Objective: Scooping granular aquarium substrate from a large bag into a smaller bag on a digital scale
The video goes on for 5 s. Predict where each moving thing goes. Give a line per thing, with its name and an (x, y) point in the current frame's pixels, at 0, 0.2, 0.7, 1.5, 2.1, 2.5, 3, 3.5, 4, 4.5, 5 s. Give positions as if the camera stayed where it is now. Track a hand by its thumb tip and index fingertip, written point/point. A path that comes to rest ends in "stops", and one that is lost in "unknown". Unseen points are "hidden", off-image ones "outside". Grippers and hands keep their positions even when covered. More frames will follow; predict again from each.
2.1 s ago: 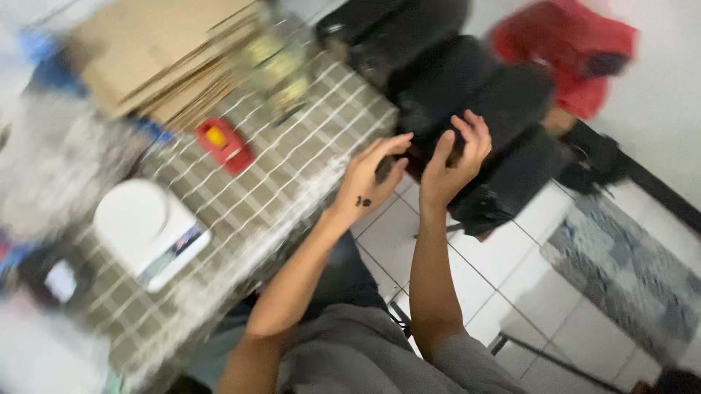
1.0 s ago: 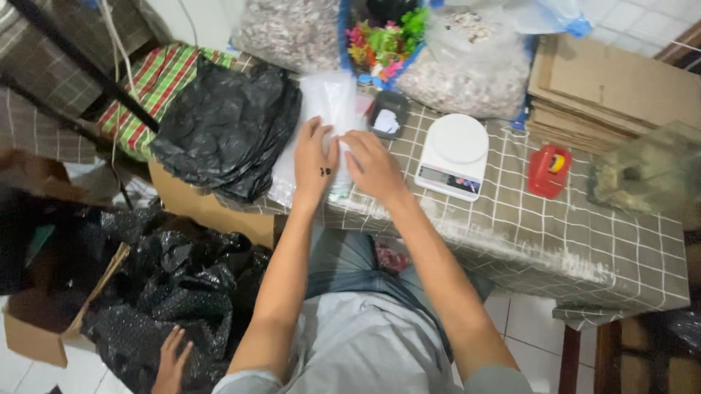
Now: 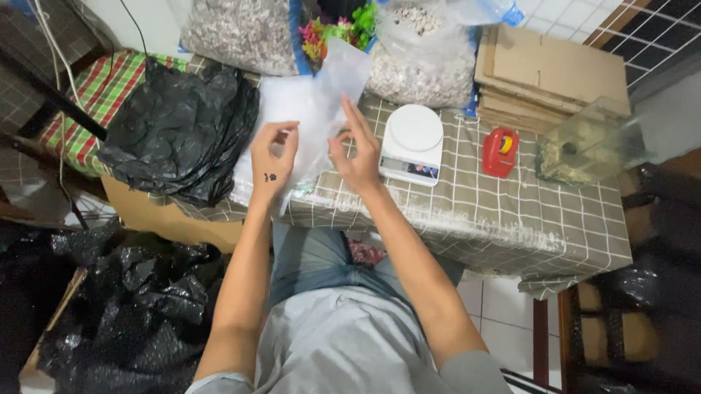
small clear plastic bag: (332, 104) (355, 80) (409, 95) (425, 56) (407, 54) (403, 60) (401, 67) (402, 73) (413, 81) (419, 81) (406, 89)
left hand: (295, 130)/(298, 123) (316, 141)/(314, 132) (396, 69)/(384, 23) (421, 100)/(424, 85) (405, 79)/(404, 78) (390, 78)/(389, 73) (381, 71)/(379, 64) (388, 76)/(382, 72) (400, 84)/(399, 76) (412, 84)/(405, 81) (396, 79)/(393, 68)
right hand: (329, 136)/(344, 103) (370, 97)/(377, 76) (423, 74)/(439, 42) (437, 76)/(435, 88) (414, 84)/(426, 68) (419, 83)/(422, 83) (415, 92)/(425, 79) (411, 96)/(411, 87) (424, 84)/(423, 86) (441, 76)/(432, 98) (409, 92)/(414, 91)

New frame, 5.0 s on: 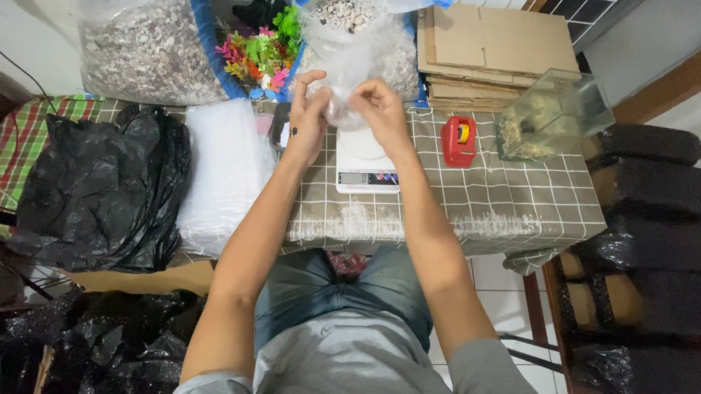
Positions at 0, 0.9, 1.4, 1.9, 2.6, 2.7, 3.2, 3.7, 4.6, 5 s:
small clear plastic bag: (344, 96) (348, 111) (339, 104) (343, 105) (349, 95) (350, 93) (309, 4) outside outside outside
pale pink plastic scoop: hidden hidden hidden hidden hidden outside outside outside (387, 11) outside
left hand: (330, 89)/(324, 76) (334, 107)/(337, 87) (318, 101)/(321, 86) (340, 102)/(345, 91) (334, 103)/(353, 84) (342, 106)/(353, 87) (301, 15)/(303, 4) outside outside outside
right hand: (348, 99)/(353, 97) (358, 89)/(357, 88) (340, 111)/(352, 90) (362, 97)/(348, 99) (361, 108)/(357, 95) (350, 107)/(360, 91) outside outside outside outside

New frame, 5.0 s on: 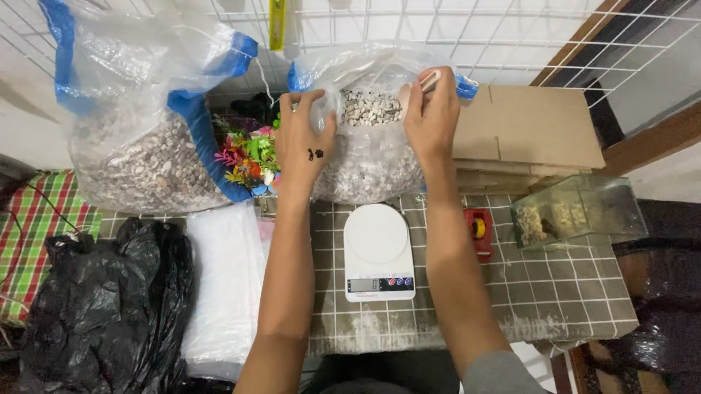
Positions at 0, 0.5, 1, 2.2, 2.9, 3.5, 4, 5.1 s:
small clear plastic bag: (325, 109) (330, 107) (312, 105) (303, 94) (364, 111) (315, 111) (331, 112) (337, 111)
pale pink plastic scoop: (410, 93) (389, 95) (402, 90) (390, 94) (415, 101) (384, 110) (390, 106) (385, 99)
left hand: (332, 113)/(323, 95) (340, 123)/(318, 83) (305, 119)/(305, 89) (292, 104)/(301, 95) (361, 147)/(360, 91) (318, 115)/(313, 122) (330, 129)/(341, 101) (352, 130)/(329, 97)
right hand: (417, 82)/(420, 80) (401, 87)/(402, 83) (421, 73)/(427, 67) (405, 78)/(401, 88) (439, 72)/(437, 97) (407, 91)/(415, 86) (425, 90)/(434, 85) (399, 84)/(400, 91)

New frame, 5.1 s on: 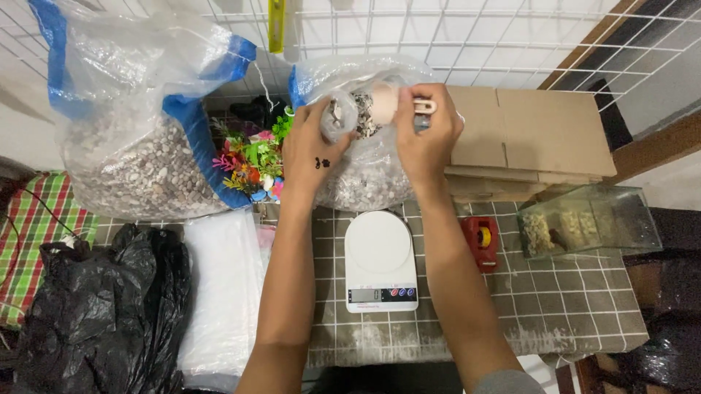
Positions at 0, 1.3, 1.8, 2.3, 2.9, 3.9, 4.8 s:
small clear plastic bag: (338, 117) (325, 124) (329, 124) (338, 124) (337, 122) (305, 114) (328, 118)
pale pink plastic scoop: (389, 104) (383, 110) (377, 121) (398, 103) (353, 103) (348, 108) (396, 109)
left hand: (354, 137)/(330, 102) (327, 115)/(319, 144) (336, 133)/(328, 109) (333, 122)/(335, 106) (329, 125)/(332, 102) (275, 111)/(292, 93) (353, 121)/(330, 93)
right hand: (404, 92)/(405, 98) (394, 97)/(401, 103) (410, 107)/(426, 96) (447, 93)/(473, 84) (358, 116)/(358, 103) (375, 116)/(376, 105) (421, 87)/(436, 68)

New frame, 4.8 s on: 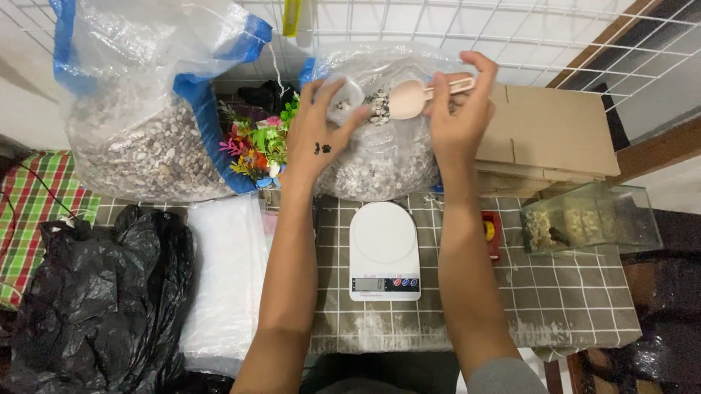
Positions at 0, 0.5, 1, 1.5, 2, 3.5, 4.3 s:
small clear plastic bag: (343, 104) (348, 98) (357, 94) (363, 106) (363, 106) (331, 140) (344, 148)
pale pink plastic scoop: (413, 97) (443, 86) (435, 101) (419, 110) (407, 112) (391, 115) (359, 114)
left hand: (368, 108)/(344, 80) (364, 113)/(347, 94) (398, 120)/(398, 127) (383, 170)/(384, 152) (365, 162)/(388, 138) (311, 150)/(337, 127) (340, 164)/(339, 136)
right hand: (439, 77)/(456, 58) (470, 71)/(496, 60) (453, 79)/(462, 76) (437, 88)/(444, 91) (420, 87)/(430, 86) (423, 85)/(428, 102) (374, 89)/(383, 94)

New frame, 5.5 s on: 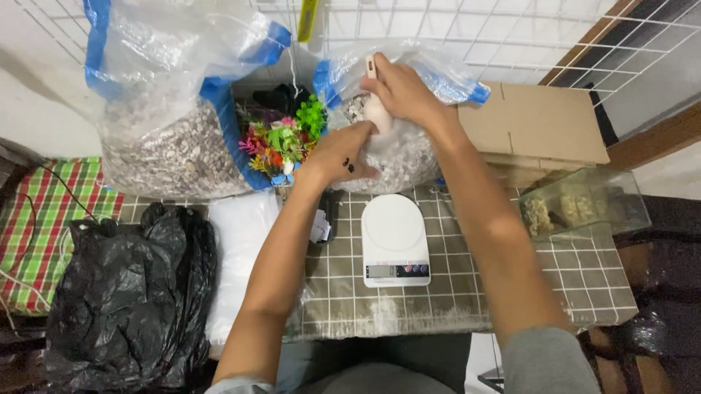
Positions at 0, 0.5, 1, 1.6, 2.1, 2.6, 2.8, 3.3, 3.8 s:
small clear plastic bag: (380, 153) (407, 160) (406, 160) (395, 161) (358, 118) (346, 140) (345, 145) (364, 126) (364, 124)
pale pink plastic scoop: (376, 107) (406, 108) (402, 93) (401, 109) (425, 114) (409, 112) stops
left hand: (376, 178)/(373, 138) (406, 177)/(413, 136) (406, 171)/(413, 132) (391, 178)/(395, 149) (366, 90)/(368, 82) (349, 142)/(350, 122) (340, 144)/(344, 141) (356, 121)/(362, 114) (356, 123)/(363, 105)
right hand: (360, 82)/(374, 85) (386, 98)/(398, 69) (398, 99)/(407, 72) (390, 106)/(393, 99) (439, 111)/(451, 111) (414, 117)/(425, 112) (419, 112)/(428, 111) (421, 112)/(434, 113) (423, 101)/(442, 107)

